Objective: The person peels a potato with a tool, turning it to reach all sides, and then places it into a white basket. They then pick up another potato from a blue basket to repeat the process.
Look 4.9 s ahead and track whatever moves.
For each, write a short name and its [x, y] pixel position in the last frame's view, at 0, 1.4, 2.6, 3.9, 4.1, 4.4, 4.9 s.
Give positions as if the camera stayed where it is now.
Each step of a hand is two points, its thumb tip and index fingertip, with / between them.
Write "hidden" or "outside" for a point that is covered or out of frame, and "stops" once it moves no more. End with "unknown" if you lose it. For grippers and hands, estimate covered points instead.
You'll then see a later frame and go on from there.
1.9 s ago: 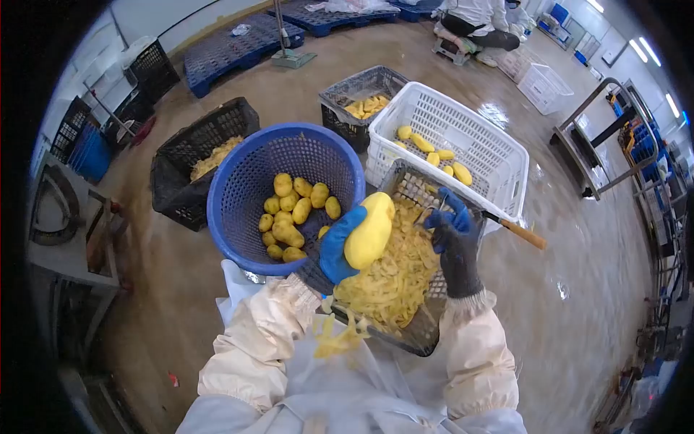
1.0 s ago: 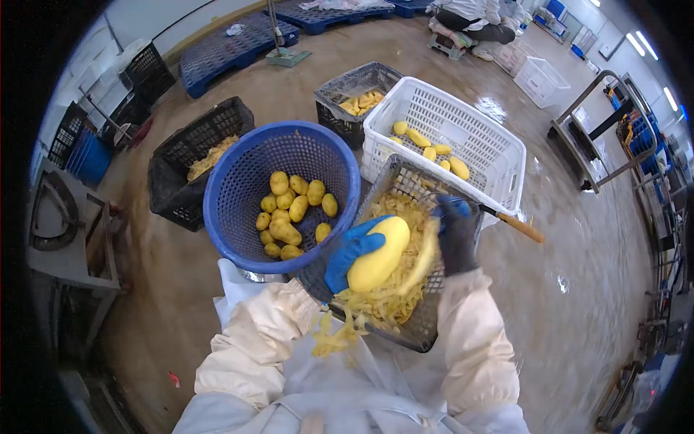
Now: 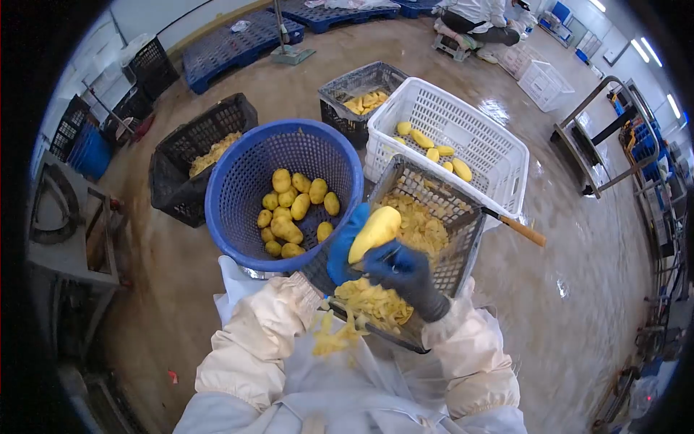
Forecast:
large oval yellow potato: [375, 233] [374, 234] [382, 251] [364, 217] [365, 218] [367, 224] [390, 259]
metal peeler: [367, 264] [414, 226] [434, 212] [383, 225] [391, 226] [441, 206] [439, 209]
left hand: [377, 224]/[398, 235] [359, 211]/[389, 216] [376, 230]/[405, 237] [352, 203]/[364, 204] [349, 199]/[363, 200] [355, 205]/[383, 211] [390, 279]/[402, 233]
right hand: [370, 268]/[370, 261] [424, 217]/[420, 217] [442, 203]/[439, 207] [396, 229]/[398, 224] [398, 230]/[400, 227] [455, 201]/[454, 199] [444, 211]/[437, 210]

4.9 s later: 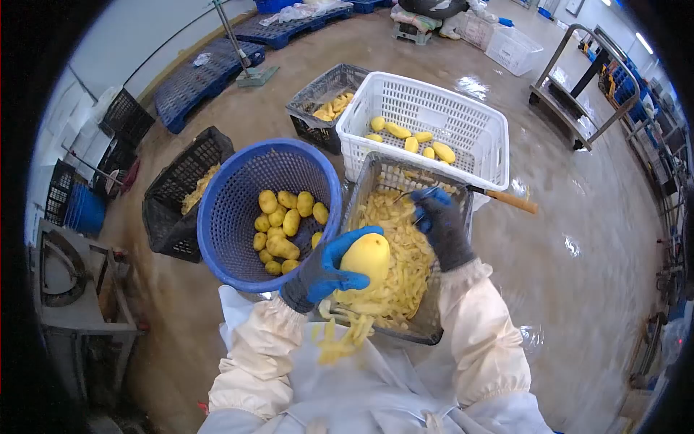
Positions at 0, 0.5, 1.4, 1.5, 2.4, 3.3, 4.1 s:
large oval yellow potato: [365, 260] [364, 258] [359, 249] [356, 247] [357, 246] [352, 252] [378, 155]
metal peeler: [408, 200] [412, 193] [380, 224] [412, 195] [376, 239] [415, 206] [420, 202]
left hand: [367, 281]/[374, 233] [372, 283]/[371, 230] [362, 264]/[359, 212] [369, 268]/[353, 210] [361, 263]/[355, 207] [348, 221]/[385, 234] [397, 153]/[391, 148]
right hand: [413, 201]/[407, 202] [426, 190]/[421, 191] [392, 213]/[387, 221] [427, 190]/[420, 195] [384, 224]/[387, 226] [417, 200]/[413, 206] [441, 198]/[430, 200]

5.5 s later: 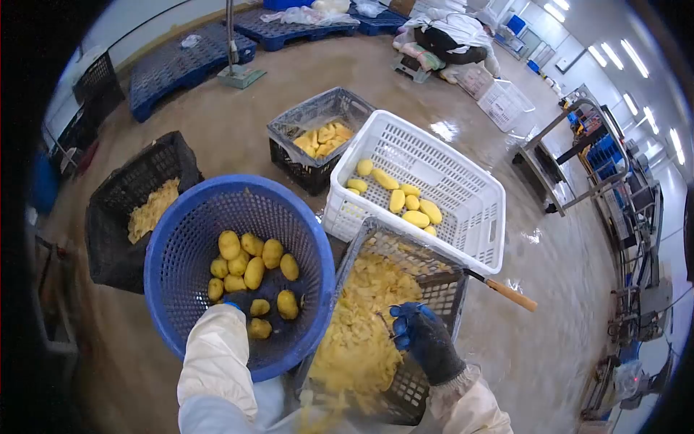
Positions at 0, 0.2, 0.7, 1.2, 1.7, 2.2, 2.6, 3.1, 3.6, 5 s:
metal peeler: [386, 324] [389, 327] [402, 391] [456, 339] [439, 354] [419, 372] [378, 403] [462, 331] [398, 389] [393, 406]
long pear-shaped yellow potato: hidden hidden [307, 345] [383, 372] [376, 358] [394, 373] [384, 361] [387, 376] [382, 365] [387, 370]
left hand: [254, 300]/[249, 296] [264, 305]/[254, 298] [282, 347]/[310, 326] [372, 366]/[394, 349] [364, 350]/[384, 336] [385, 364]/[417, 361] [378, 359]/[401, 353] [370, 361]/[402, 354] [368, 358]/[399, 341] [372, 367]/[403, 351]
right hand: [417, 309]/[401, 310] [416, 313]/[399, 317] [429, 379]/[416, 375] [458, 335]/[454, 331] [443, 351]/[437, 346] [450, 360]/[439, 358] [398, 392]/[398, 384] [463, 332]/[452, 325] [419, 385]/[417, 372] [409, 401]/[406, 390]

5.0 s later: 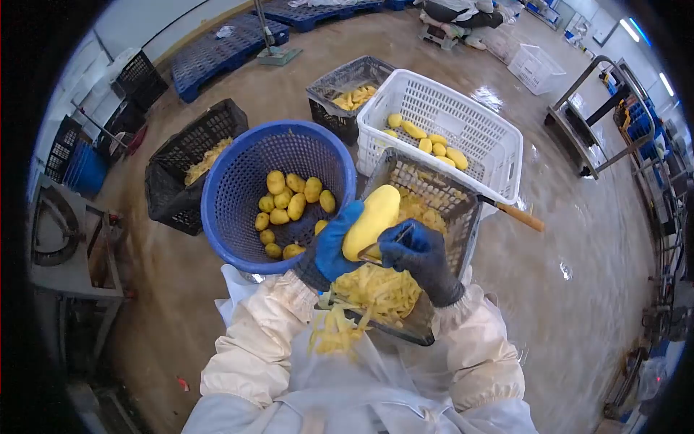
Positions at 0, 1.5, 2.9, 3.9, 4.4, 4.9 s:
metal peeler: [373, 252] [444, 204] [420, 205] [393, 224] [372, 217] [418, 195]
long pear-shaped yellow potato: [372, 221] [375, 235] [383, 243] [366, 223] [362, 203] [352, 199]
left hand: [356, 207]/[386, 209] [359, 214]/[390, 221] [369, 225]/[394, 227] [350, 201]/[386, 206] [358, 199]/[381, 198] [341, 186]/[347, 182]
right hand: [385, 246]/[386, 240] [441, 199]/[439, 195] [438, 194]/[435, 196] [410, 222]/[408, 219] [390, 213]/[387, 217] [432, 186]/[429, 189]

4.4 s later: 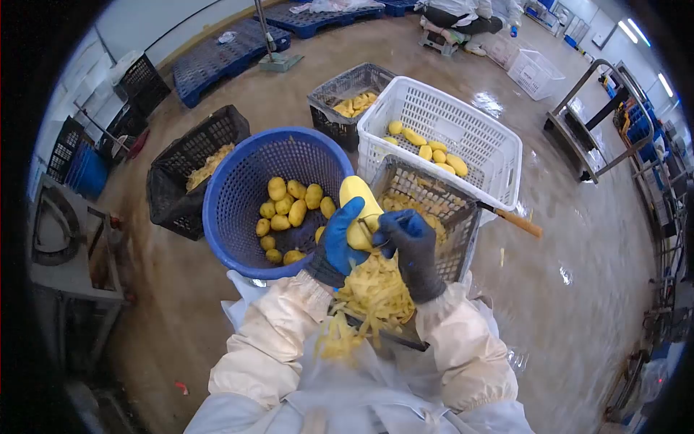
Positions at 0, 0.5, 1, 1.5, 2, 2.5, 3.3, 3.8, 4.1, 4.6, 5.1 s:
metal peeler: [371, 225] [416, 203] [366, 217] [385, 222] [385, 211] [370, 215] [406, 199] [391, 210] [394, 201] [403, 207] [421, 219]
long pear-shaped yellow potato: [361, 210] [352, 206] [347, 204] [341, 201] [337, 203] [341, 198] [346, 199] [343, 201] [340, 202] [360, 221] [365, 222]
left hand: [357, 207]/[380, 206] [341, 193]/[347, 189] [334, 191]/[344, 190] [329, 186]/[339, 182] [323, 188]/[336, 187] [323, 184]/[337, 185] [332, 183]/[341, 176] [325, 185]/[338, 185] [323, 187]/[330, 186] [348, 190]/[371, 196] [351, 206]/[381, 205]
right hand: [388, 220]/[386, 224] [430, 194]/[428, 197] [386, 209]/[384, 210] [399, 203]/[396, 204] [397, 203]/[398, 200] [383, 210]/[384, 207] [423, 190]/[419, 191] [409, 201]/[408, 198] [401, 203]/[405, 193] [418, 200]/[415, 201] [445, 203]/[435, 204]

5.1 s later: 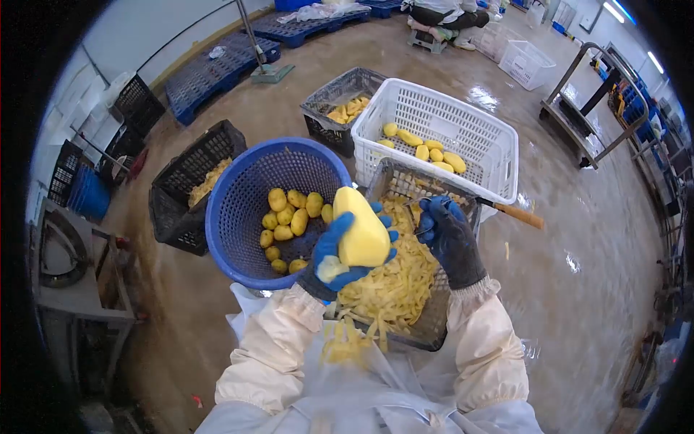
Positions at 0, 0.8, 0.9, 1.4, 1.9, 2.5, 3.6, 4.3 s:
metal peeler: [416, 220] [394, 238] [427, 208] [425, 208] [435, 207] [447, 217] [392, 230] [373, 229]
long pear-shaped yellow potato: [361, 228] [378, 245] [377, 248] [373, 247] [371, 242] [389, 242] hidden hidden
left hand: [345, 213]/[376, 209] [381, 257]/[379, 224] [380, 259]/[380, 225] [378, 258]/[375, 224] [383, 254]/[375, 221] [389, 231]/[392, 224] [273, 232]/[267, 230] [312, 255]/[311, 252]
right hand: [439, 202]/[430, 204] [406, 226]/[404, 230] [440, 205]/[439, 209] [443, 205]/[434, 210] [448, 203]/[442, 204] [461, 215]/[451, 216] [407, 216]/[402, 220] [391, 216]/[383, 221]

